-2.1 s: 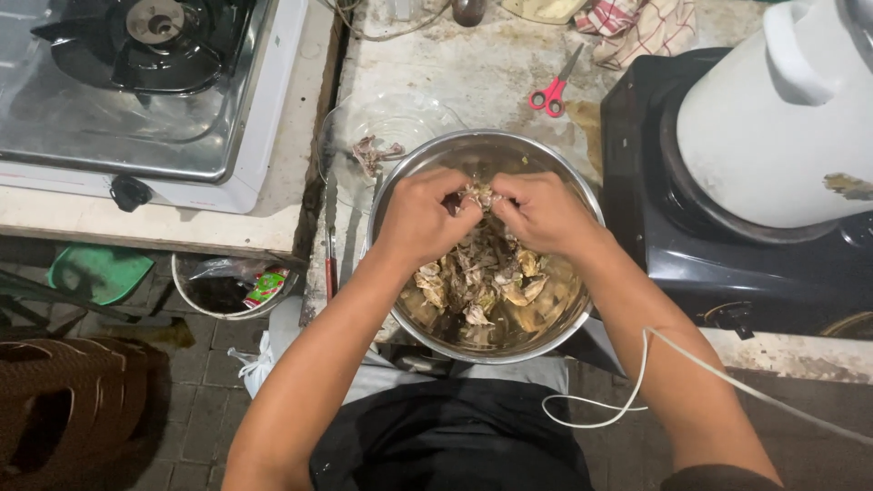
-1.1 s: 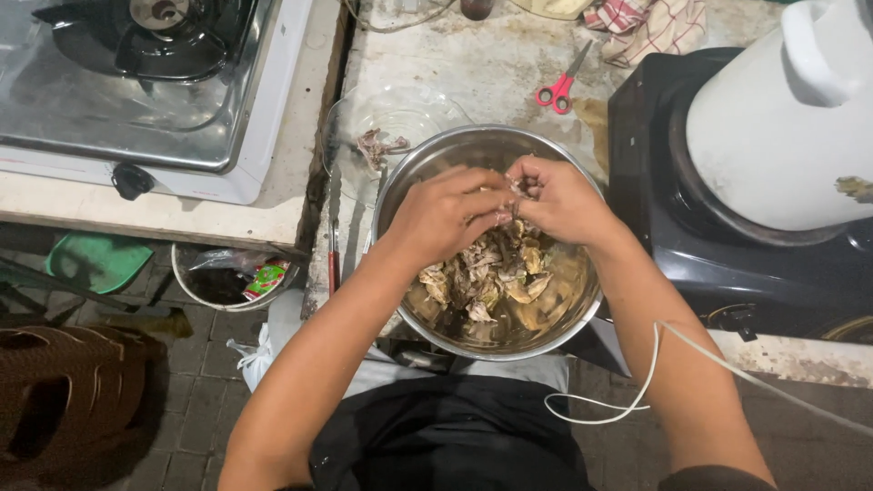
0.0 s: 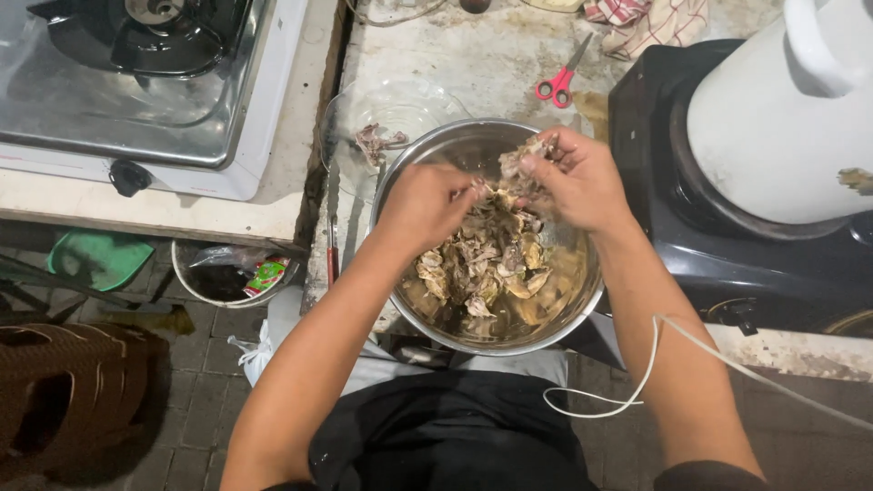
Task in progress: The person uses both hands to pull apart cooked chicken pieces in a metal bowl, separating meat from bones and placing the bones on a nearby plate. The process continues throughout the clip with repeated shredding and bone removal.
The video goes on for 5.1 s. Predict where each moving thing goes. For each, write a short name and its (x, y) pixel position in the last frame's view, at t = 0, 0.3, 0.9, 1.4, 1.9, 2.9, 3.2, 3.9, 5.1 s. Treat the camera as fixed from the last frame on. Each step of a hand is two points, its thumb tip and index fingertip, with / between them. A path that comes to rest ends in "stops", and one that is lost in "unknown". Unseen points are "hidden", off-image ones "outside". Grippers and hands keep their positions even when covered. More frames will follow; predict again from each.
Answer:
bony cooked chicken piece: (522, 162) (510, 167) (402, 110) (373, 137) hidden hidden hidden hidden hidden
pale cooked chicken piece: hidden hidden hidden hidden (504, 172) (500, 181) (507, 178) (525, 164) (497, 178)
left hand: (472, 197)/(482, 193) (470, 219)/(488, 195) (402, 110)/(416, 109) (475, 178)/(483, 173) (476, 190)/(483, 163) (475, 174)/(479, 167) (476, 175)/(482, 165) (473, 224)/(461, 222) (492, 197)/(496, 163)
right hand: (518, 163)/(521, 152) (516, 178)/(510, 163) (502, 205)/(491, 190) (522, 254)/(527, 232) (515, 175)/(513, 139) (505, 178)/(504, 172) (494, 208)/(509, 167) (517, 178)/(522, 163) (513, 179)/(515, 155)

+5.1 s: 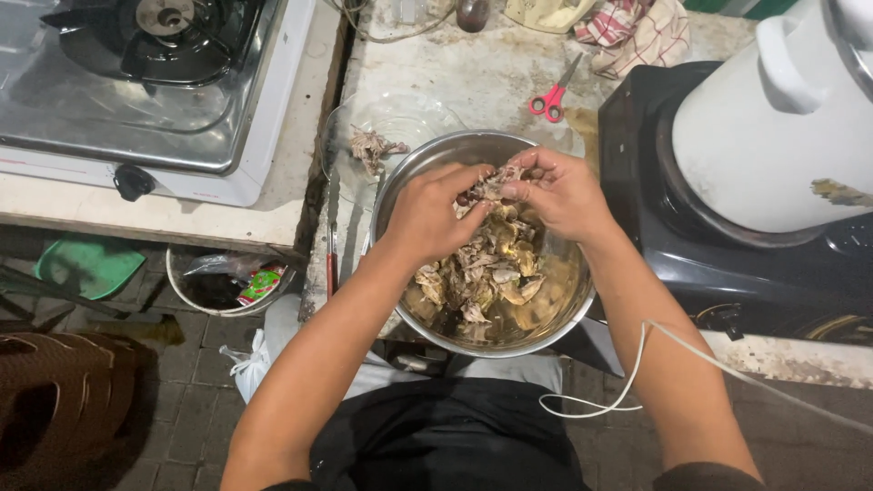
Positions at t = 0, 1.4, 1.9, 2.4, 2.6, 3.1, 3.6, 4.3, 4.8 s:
pale cooked chicken piece: (494, 185) (499, 184) (463, 169) (383, 99) hidden hidden hidden hidden hidden
left hand: (489, 203)/(493, 170) (492, 194)/(487, 174) (463, 168)/(470, 174) (387, 103)/(393, 108) (367, 127)/(363, 129) (474, 161)/(480, 159) (473, 214)/(472, 208) (476, 195)/(475, 176) (476, 184)/(479, 172)
right hand: (508, 186)/(510, 164) (503, 169)/(503, 186) (494, 227)/(517, 230) (505, 214)/(493, 209) (503, 228)/(497, 221) (504, 261)/(523, 249) (496, 231)/(516, 226) (482, 204)/(487, 169) (488, 194)/(491, 168)

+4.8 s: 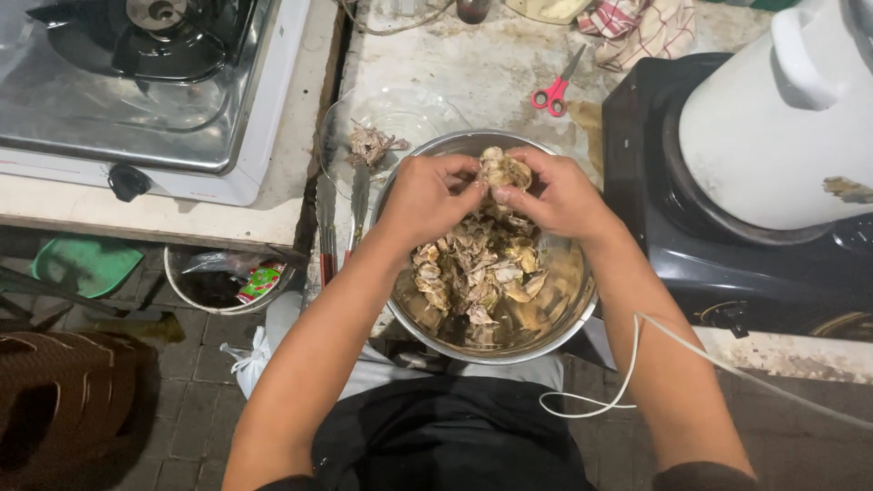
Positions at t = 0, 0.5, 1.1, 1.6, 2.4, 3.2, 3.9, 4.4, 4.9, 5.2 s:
golden-skinned chicken chunk: (503, 172) (503, 174) (508, 177) (522, 157) (503, 197) (523, 187) (509, 185) (505, 195) (508, 183) (506, 183)
left hand: (483, 183)/(485, 170) (483, 187)/(490, 190) (486, 203)/(491, 197) (474, 191)/(481, 182) (482, 203)/(496, 159) (494, 201)/(491, 208) (493, 191)/(506, 179) (480, 177)/(495, 169) (511, 220)/(505, 162) (484, 184)/(501, 171)
right hand: (494, 192)/(497, 166) (496, 187)/(497, 175) (514, 175)/(512, 183) (538, 149)/(535, 176) (506, 180)/(493, 180) (516, 162)/(512, 166) (508, 180)/(509, 171) (513, 181)/(514, 186) (513, 185)/(525, 170) (509, 186)/(513, 171)

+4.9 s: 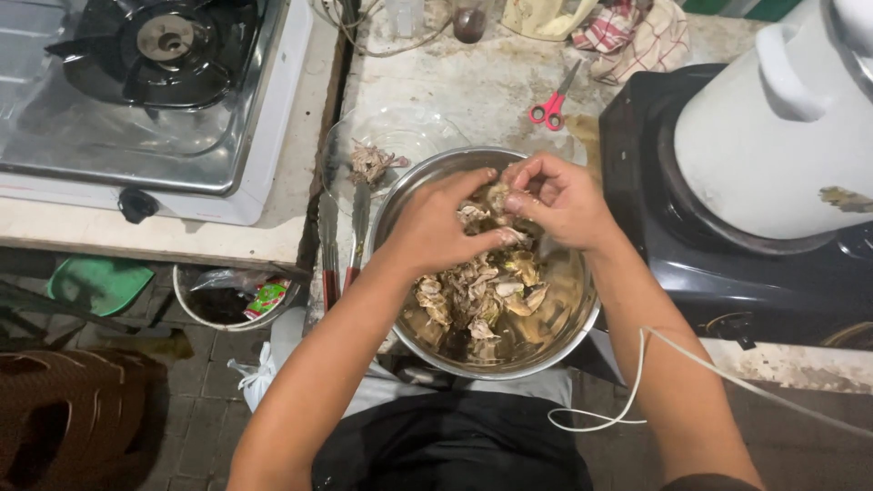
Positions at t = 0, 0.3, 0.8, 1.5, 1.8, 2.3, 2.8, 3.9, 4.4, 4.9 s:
small cooked chicken piece: hidden hidden hidden hidden (486, 203) (485, 195) (487, 196) (495, 206) (505, 224) (509, 214)
left hand: (504, 236)/(498, 179) (479, 200)/(496, 187) (459, 236)/(470, 199) (460, 226)/(468, 225) (470, 227)/(478, 205) (476, 209)/(484, 199) (463, 207)/(471, 198) (488, 228)/(490, 203) (465, 248)/(460, 247) (455, 252)/(449, 243)
right hand: (507, 201)/(518, 186) (504, 202)/(507, 187) (494, 218)/(495, 223) (513, 227)/(507, 216) (487, 221)/(486, 190) (485, 203)/(485, 187) (493, 207)/(497, 189) (493, 210)/(492, 184) (494, 230)/(486, 221) (490, 229)/(492, 211)

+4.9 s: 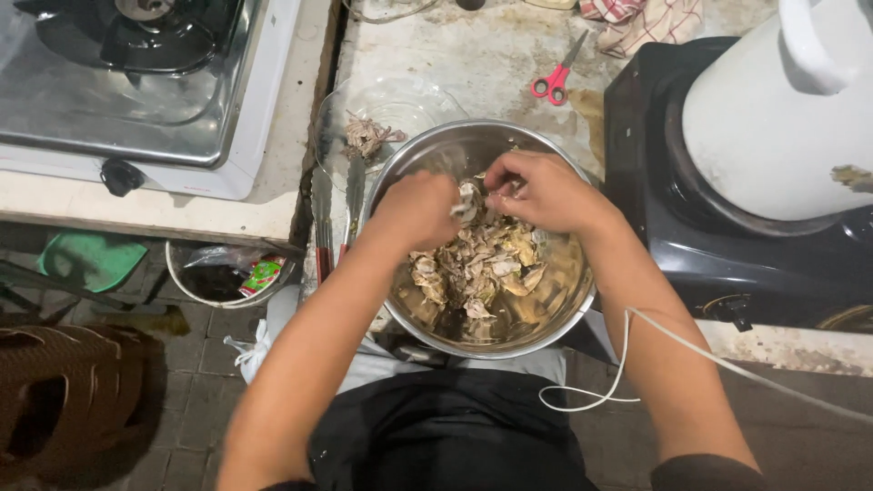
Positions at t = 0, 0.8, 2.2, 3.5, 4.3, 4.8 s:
small cooked chicken piece: (509, 190) (496, 171) (488, 163) (487, 182) (463, 189) (484, 189)
left hand: (452, 229)/(446, 220) (486, 183)/(489, 164) (474, 180)/(474, 185) (470, 191)/(485, 168) (465, 212)/(468, 197) (468, 206)/(476, 193)
right hand: (489, 206)/(491, 187) (494, 184)/(494, 148) (489, 177)/(526, 195) (498, 190)/(517, 199) (512, 214)/(503, 210) (500, 201)/(504, 190)

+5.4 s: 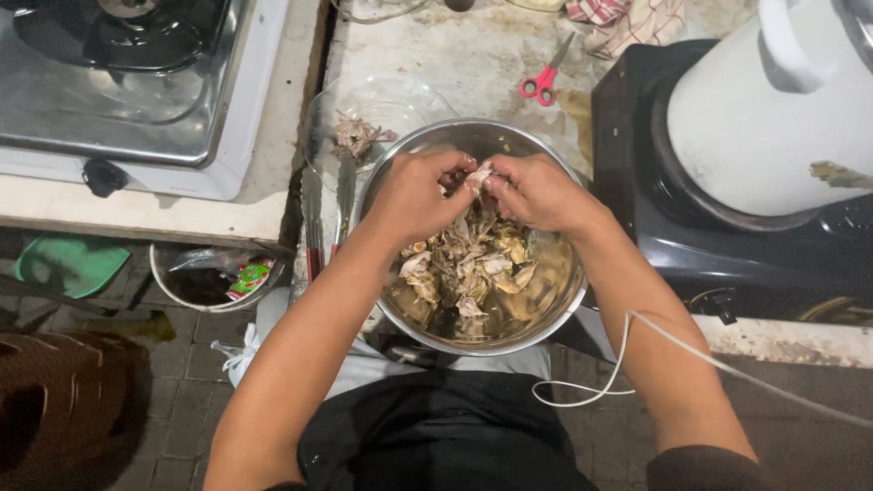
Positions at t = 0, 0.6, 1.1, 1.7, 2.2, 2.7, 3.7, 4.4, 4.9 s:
left hand: (472, 183)/(475, 170) (469, 178)/(474, 167) (453, 198)/(466, 188) (464, 183)/(469, 171) (468, 180)/(475, 170) (472, 177)/(473, 176) (460, 169)/(468, 159) (467, 177)/(474, 168) (473, 186)/(478, 159)
right hand: (490, 180)/(487, 189) (487, 171)/(494, 191) (504, 170)/(481, 170) (482, 193)/(478, 172) (491, 186)/(485, 138) (481, 194)/(486, 171) (500, 176)/(499, 144) (492, 187)/(491, 154) (494, 177)/(502, 160)

